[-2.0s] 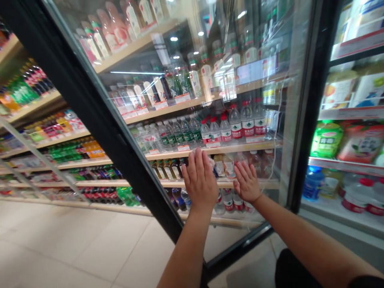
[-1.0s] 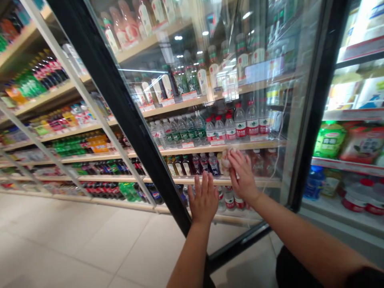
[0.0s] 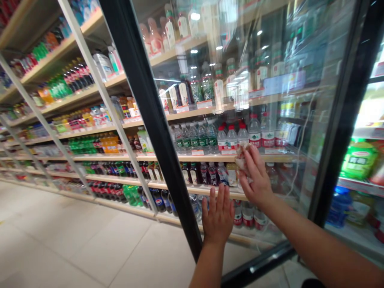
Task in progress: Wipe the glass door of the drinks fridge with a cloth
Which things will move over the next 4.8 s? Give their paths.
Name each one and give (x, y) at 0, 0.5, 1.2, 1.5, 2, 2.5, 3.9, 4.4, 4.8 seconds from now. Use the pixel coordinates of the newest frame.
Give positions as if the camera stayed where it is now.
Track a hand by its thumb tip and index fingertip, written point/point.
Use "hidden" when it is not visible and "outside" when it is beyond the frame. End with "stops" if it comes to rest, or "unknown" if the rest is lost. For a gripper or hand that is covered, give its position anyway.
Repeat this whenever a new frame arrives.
small crumpled whitish cloth: (242, 157) (252, 169) (251, 165) (252, 185) (246, 172) (264, 161) (301, 150) (262, 161) (239, 163)
black-framed glass fridge door: (238, 122) (239, 122) (238, 117) (237, 118) (240, 120) (237, 115) (242, 120) stops
right hand: (242, 179)/(245, 161) (250, 185)/(254, 168) (251, 182)/(254, 167) (251, 193)/(255, 180) (247, 187)/(249, 172) (260, 181)/(267, 165) (292, 161)/(305, 146) (258, 178)/(263, 163) (243, 184)/(239, 170)

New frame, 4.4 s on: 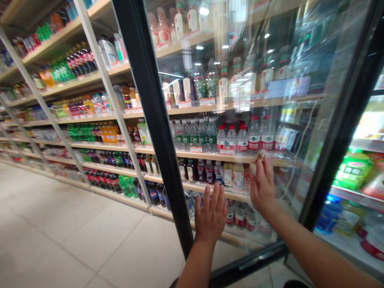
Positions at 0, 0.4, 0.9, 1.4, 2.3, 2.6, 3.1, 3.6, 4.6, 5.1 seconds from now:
small crumpled whitish cloth: (257, 162) (235, 162) (227, 168) (238, 176) (282, 168) (298, 171) (291, 162) (249, 163) (237, 134) (271, 137)
black-framed glass fridge door: (242, 121) (242, 121) (243, 123) (241, 121) (230, 118) (229, 119) (236, 120) (245, 122) stops
right hand: (252, 179)/(258, 164) (237, 183)/(235, 169) (232, 181)/(226, 167) (243, 187)/(238, 174) (278, 176)/(288, 162) (291, 176)/(302, 163) (285, 167)/(298, 152) (248, 174)/(251, 159) (239, 160)/(235, 143) (266, 159)/(270, 142)

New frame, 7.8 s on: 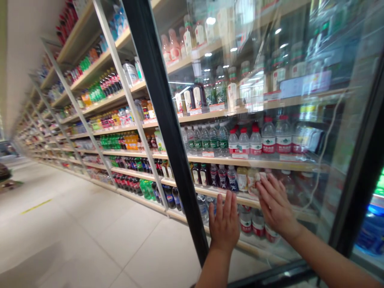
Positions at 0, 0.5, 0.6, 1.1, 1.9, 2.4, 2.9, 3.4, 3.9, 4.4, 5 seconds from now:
small crumpled whitish cloth: (261, 181) (239, 174) (237, 183) (259, 172) (307, 173) (329, 192) (310, 212) (278, 217) (250, 212) (241, 173) (253, 177)
black-framed glass fridge door: (261, 128) (262, 129) (262, 129) (256, 127) (255, 127) (253, 127) (254, 127) (256, 127) (257, 128) (258, 128) (261, 128)
right hand: (262, 203)/(257, 192) (243, 195)/(236, 181) (242, 197)/(235, 183) (264, 187)/(263, 173) (300, 178)/(310, 162) (321, 192)/(332, 181) (303, 214)/(314, 202) (276, 225)/(278, 210) (256, 228)/(249, 215) (247, 197)/(242, 182) (252, 192)/(251, 176)

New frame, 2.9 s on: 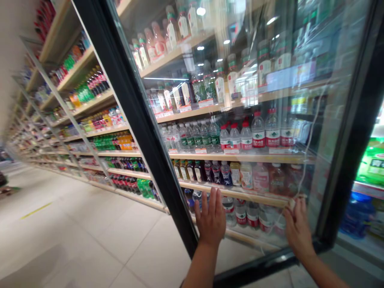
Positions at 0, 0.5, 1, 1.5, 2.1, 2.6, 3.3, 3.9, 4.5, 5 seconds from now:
small crumpled whitish cloth: (295, 203) (263, 210) (237, 206) (224, 170) (235, 173) (259, 168) (302, 153) (307, 196) (271, 193) (236, 189)
black-framed glass fridge door: (240, 122) (242, 122) (242, 124) (240, 124) (243, 124) (239, 123) (236, 120) stops
right hand: (287, 205)/(299, 193) (262, 217)/(263, 203) (243, 221)/(235, 210) (230, 193)/(223, 179) (235, 188)/(232, 173) (258, 179)/(262, 163) (293, 165)/(305, 149) (305, 192)/(317, 185) (264, 205)/(269, 191) (239, 210)/(232, 198)

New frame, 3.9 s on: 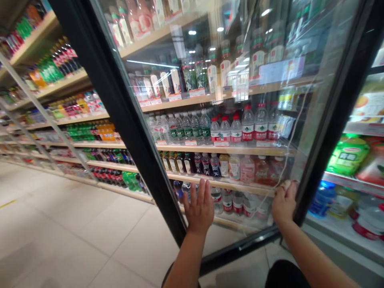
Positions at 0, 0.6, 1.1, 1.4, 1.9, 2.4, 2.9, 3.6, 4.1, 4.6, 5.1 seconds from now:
small crumpled whitish cloth: (286, 186) (255, 183) (223, 180) (217, 171) (222, 155) (247, 154) (278, 146) (289, 178) (239, 166) (220, 169) (206, 150)
black-framed glass fridge door: (222, 113) (223, 114) (224, 113) (223, 116) (222, 115) (216, 113) (212, 113) (217, 112) (219, 115) (220, 115) (222, 113)
left hand: (210, 195)/(208, 183) (209, 196)/(209, 182) (210, 196)/(209, 183) (210, 197)/(210, 184) (209, 197)/(209, 184) (209, 195)/(209, 184) (208, 194)/(208, 184) (210, 195)/(208, 183) (209, 196)/(208, 183) (205, 189)/(200, 177) (203, 187)/(196, 174)
right hand: (284, 182)/(294, 176) (248, 195)/(254, 182) (225, 200)/(219, 188) (220, 183)/(212, 171) (227, 175)/(221, 160) (246, 174)/(246, 160) (272, 160)/(278, 145) (284, 177)/(296, 167) (236, 181)/(236, 168) (225, 188)/(217, 176) (213, 174)/(204, 159)

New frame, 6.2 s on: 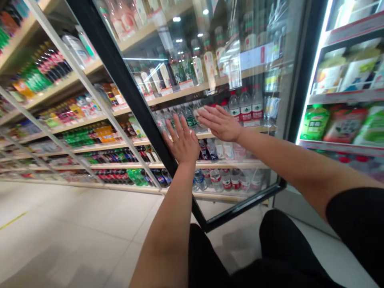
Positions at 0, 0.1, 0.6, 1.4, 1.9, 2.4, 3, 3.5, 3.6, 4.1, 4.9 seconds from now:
small crumpled whitish cloth: (200, 114) (210, 100) (217, 93) (200, 109) (218, 84) (231, 76) (223, 73) (228, 95) (227, 95) (216, 94) (214, 109)
black-framed glass fridge door: (213, 92) (212, 90) (210, 89) (194, 78) (194, 73) (196, 76) (197, 76) (202, 82) stops
left hand: (194, 132)/(182, 116) (193, 132)/(181, 116) (193, 132)/(181, 117) (218, 120)/(221, 105) (229, 102)/(238, 79) (234, 100)/(242, 80) (229, 98)/(232, 82) (226, 110)/(233, 95) (225, 112)/(232, 97) (219, 115)/(225, 98) (212, 124)/(217, 108)
right hand: (210, 125)/(198, 115) (214, 118)/(204, 103) (217, 107)/(215, 89) (245, 100)/(251, 79) stops

